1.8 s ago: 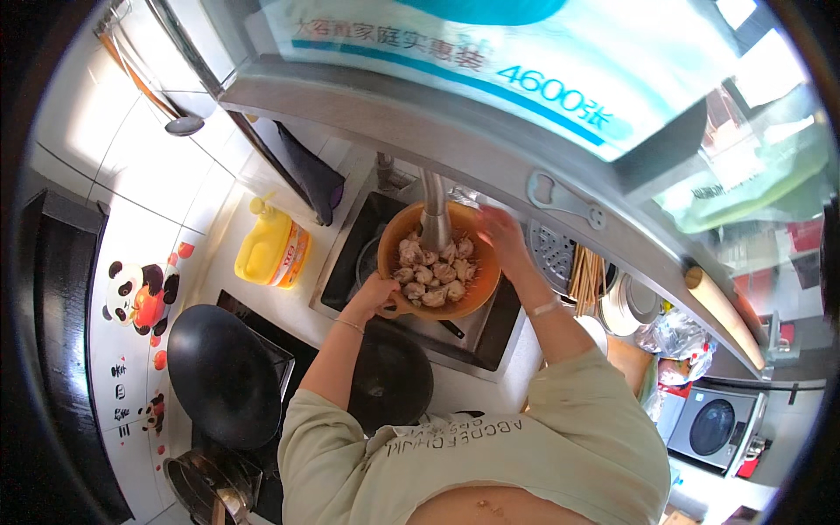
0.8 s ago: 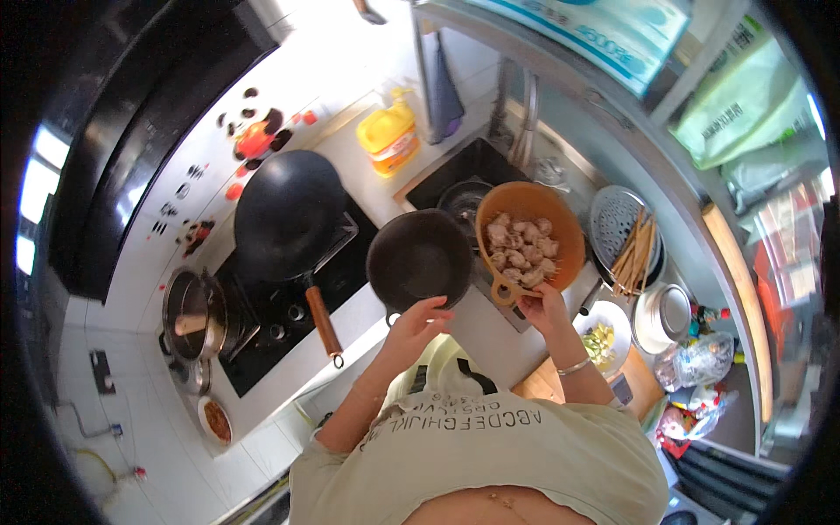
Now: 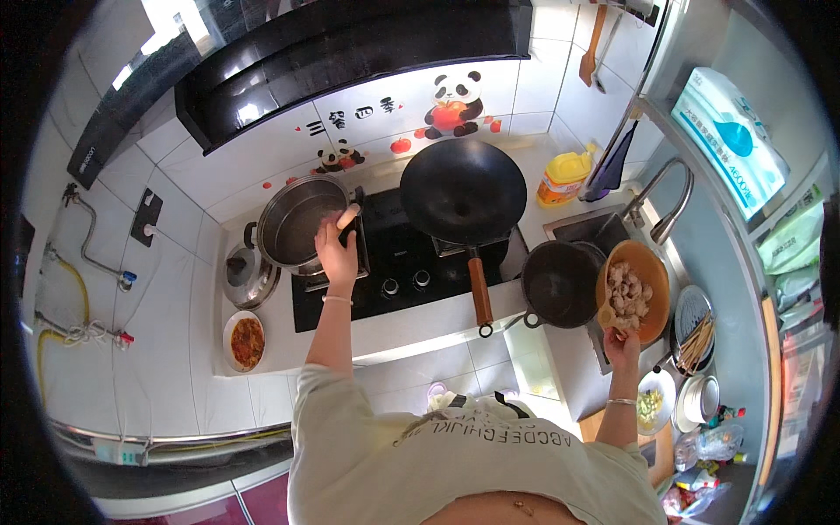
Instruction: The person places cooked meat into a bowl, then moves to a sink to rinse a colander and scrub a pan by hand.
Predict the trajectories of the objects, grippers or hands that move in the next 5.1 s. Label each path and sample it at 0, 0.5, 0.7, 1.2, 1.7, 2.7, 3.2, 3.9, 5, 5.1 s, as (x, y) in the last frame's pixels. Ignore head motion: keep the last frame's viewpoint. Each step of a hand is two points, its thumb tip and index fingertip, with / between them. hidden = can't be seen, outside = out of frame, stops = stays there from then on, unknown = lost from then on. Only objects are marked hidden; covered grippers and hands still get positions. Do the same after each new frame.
wire skimmer with wooden handle: (341, 223) (276, 205) (263, 212) (262, 209) (284, 207) (302, 197) (294, 197) (301, 179) (514, 256) (527, 277)
pile of cooked meat pieces: (627, 295) (620, 305) (620, 303) (622, 306) (615, 308) (617, 295) (607, 293) (612, 293) (627, 294) (624, 288)
left hand: (352, 231)/(335, 215) (234, 163)/(239, 154) (224, 156)/(225, 156) (259, 187)/(254, 184) (281, 205)/(279, 190) (305, 197)/(308, 192) (301, 200)/(308, 196) (309, 191)/(315, 183) (457, 237)/(435, 230) (488, 261)/(470, 255)
right hand: (623, 325)/(620, 318) (613, 337)/(611, 330) (611, 335)/(611, 327) (613, 336)/(614, 326) (611, 336)/(609, 328) (613, 321)/(609, 315) (606, 317)/(603, 311) (610, 319)/(607, 313) (626, 325)/(616, 323) (627, 322)/(617, 321)

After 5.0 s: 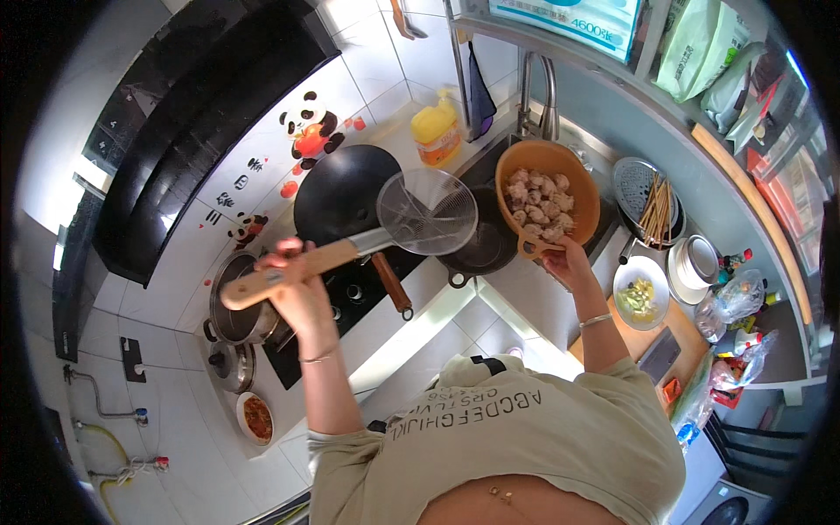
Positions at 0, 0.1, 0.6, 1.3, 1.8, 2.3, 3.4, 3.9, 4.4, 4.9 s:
orange plastic colander: (547, 196) (538, 190) (486, 218) (505, 193) (476, 190) (463, 197) (507, 186) (509, 185) (495, 186) (485, 176)
wire skimmer with wooden handle: (371, 241) (399, 251) (435, 274) (423, 261) (444, 275) (465, 287) (462, 268) (470, 269) (472, 269) (468, 263)
pile of cooked meat pieces: (539, 205) (531, 201) (485, 227) (503, 199) (468, 203) (459, 205) (509, 190) (511, 188) (497, 193) (482, 199)
left hand: (298, 260)/(276, 266) (341, 261)/(321, 266) (405, 287)/(395, 283) (358, 298)/(367, 296) (434, 288)/(424, 290) (475, 321)/(471, 311) (467, 312)/(465, 312) (474, 314)/(473, 315) (477, 309)/(477, 313) (476, 303)/(475, 306)
right hand: (556, 235)/(545, 238) (553, 232)/(543, 236) (516, 241)/(512, 248) (538, 226)/(531, 224) (490, 234)/(476, 239) (479, 247)/(476, 239) (542, 207)/(539, 203) (550, 195)/(560, 176) (539, 201)/(547, 169) (530, 195)/(538, 158)

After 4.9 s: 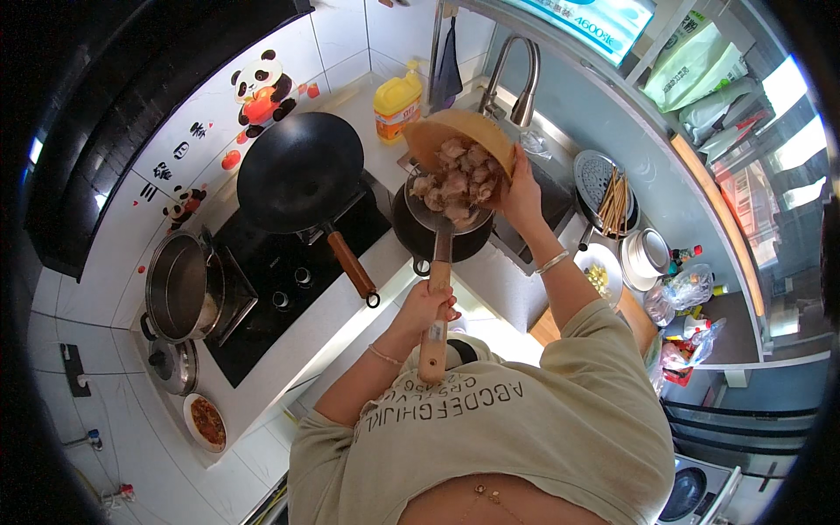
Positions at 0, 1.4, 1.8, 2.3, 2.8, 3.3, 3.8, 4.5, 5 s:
orange plastic colander: (459, 155) (460, 148) (466, 139) (541, 150) (445, 212) (441, 223) stops
wire skimmer with wooden handle: (442, 245) (432, 256) (431, 259) (414, 254) (372, 241) (412, 231) (443, 253) (462, 268) (474, 256)
pile of cooked meat pieces: (457, 179) (446, 199) (445, 200) (435, 185) (389, 163) (412, 158) (426, 189) (442, 196) (447, 190)
left hand: (451, 289)/(449, 291) (438, 301)/(433, 301) (437, 303)/(432, 302) (413, 306)/(410, 301) (375, 301)/(374, 293) (432, 291)/(431, 280) (325, 255)/(302, 250) (302, 245)/(306, 236) (328, 250)/(319, 251)
right hand: (507, 179)/(521, 143) (517, 178)/(521, 137) (522, 176)/(533, 133) (558, 184)/(548, 186) (481, 236)/(469, 245) (405, 260)/(398, 267) (449, 283)/(446, 287) (468, 308)/(462, 304) (483, 293)/(477, 290)

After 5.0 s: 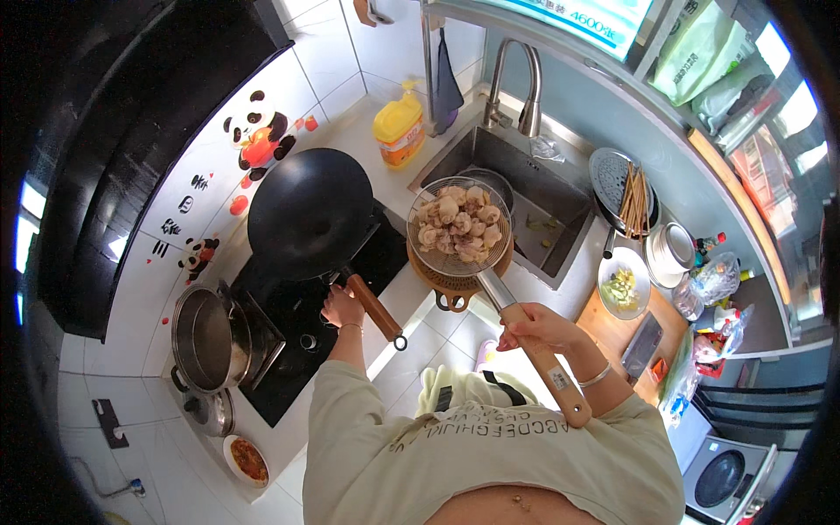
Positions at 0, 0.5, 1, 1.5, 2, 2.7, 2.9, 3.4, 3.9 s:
wire skimmer with wooden handle: (496, 289) (504, 282) (530, 262) (550, 263) (553, 255) (542, 252) (540, 235) (531, 232) (533, 232)
pile of cooked meat pieces: (459, 223) (461, 223) (493, 204) (513, 194) (533, 191) (533, 184) (540, 177) (543, 179) (566, 185)
left hand: (348, 288)/(339, 290) (384, 255)/(367, 243) (476, 258)/(457, 226) (539, 237)/(539, 227) (499, 229)/(515, 212) (507, 254)/(506, 249) (505, 276)/(510, 279) (520, 279)/(530, 299) (516, 294)/(512, 293)
right hand: (509, 326)/(503, 322) (523, 315)/(516, 315) (546, 296)/(538, 296) (563, 293)/(558, 295) (563, 293)/(556, 291) (543, 287)/(537, 284) (541, 270)/(534, 269) (515, 258)/(513, 258) (500, 254)/(496, 257)

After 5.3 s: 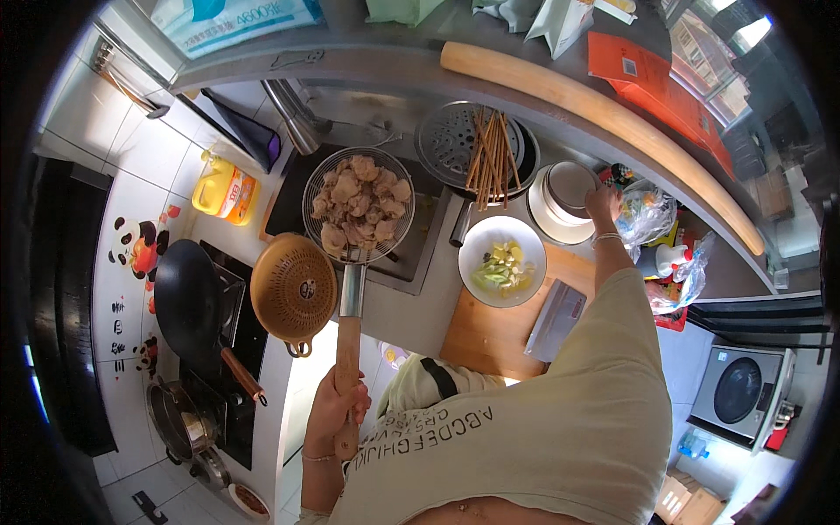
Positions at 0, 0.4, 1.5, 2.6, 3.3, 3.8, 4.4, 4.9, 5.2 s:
wire skimmer with wooden handle: (353, 287) (342, 288) (341, 284) (339, 287) (366, 273) (365, 273) (343, 280) (317, 299) (295, 313)
pile of cooked meat pieces: (360, 205) (355, 203) (362, 206) (352, 209) (391, 194) (388, 189) (356, 197) (319, 222) (287, 241)
small white bowl: (572, 188) (564, 184) (431, 302) stops
medium white bowl: (556, 206) (556, 206) (556, 206) (567, 161) (587, 282) stops
cream ceramic bowl: hidden hidden (566, 205) (566, 205) (566, 205) (571, 198) (571, 169) (425, 130) (419, 123)
left hand: (364, 386)/(359, 376) (347, 385)/(343, 373) (333, 379)/(330, 368) (343, 377)/(339, 368) (350, 374)/(349, 358) (362, 372)/(360, 360) (350, 377)/(347, 366) (332, 388)/(330, 379) (320, 394)/(318, 384)
right hand: (594, 189)/(603, 188) (587, 191)/(593, 193) (514, 271)/(520, 266) (581, 193)/(579, 195) (589, 305)/(586, 304) (594, 217)/(607, 227) (576, 199)/(578, 187) (460, 136)/(462, 106) (456, 142)/(469, 107)

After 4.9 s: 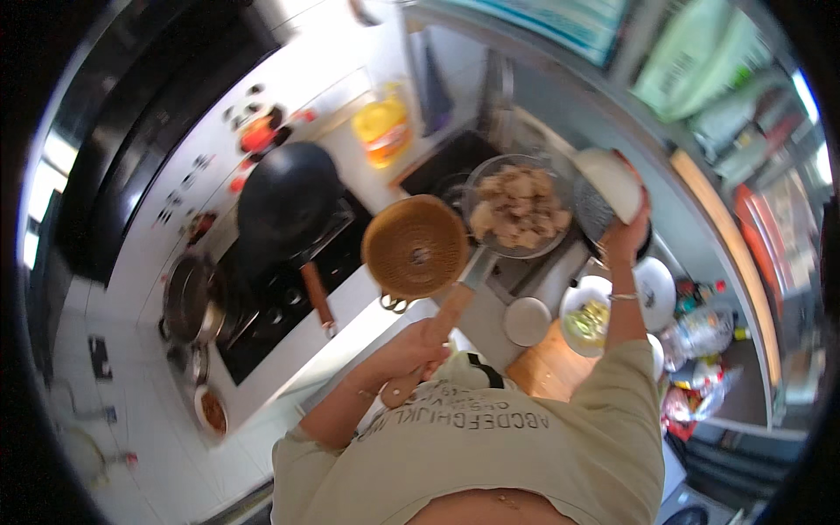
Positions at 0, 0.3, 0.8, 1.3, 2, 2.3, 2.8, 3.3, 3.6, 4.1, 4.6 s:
wire skimmer with wooden handle: (479, 268) (452, 269) (418, 266) (463, 366) (407, 463) (331, 489) (262, 493) (234, 488) (235, 494) (235, 496) (233, 486)
pile of cooked meat pieces: (520, 207) (487, 206) (476, 201) (533, 308) (441, 419) (332, 455) (239, 455) (204, 449) (202, 458) (202, 462) (202, 452)
cream ceramic bowl: (609, 185) (600, 177) (577, 226) (536, 319) hidden hidden hidden hidden hidden (213, 415) (214, 398)
left hand: (450, 352)/(445, 343) (433, 353)/(430, 343) (362, 360)/(367, 343) (398, 456)/(399, 436) outside/(386, 516) outside outside outside outside outside (262, 524)/(265, 520)
right hand: (626, 203)/(639, 183) (615, 205)/(636, 185) (581, 255)/(588, 244) (553, 298)/(531, 278) (513, 361)/(485, 340) (415, 382)/(390, 373) (271, 419)/(264, 414) (229, 420)/(237, 425) (218, 428)/(228, 436) (209, 407)/(216, 413) (204, 383)/(211, 390)

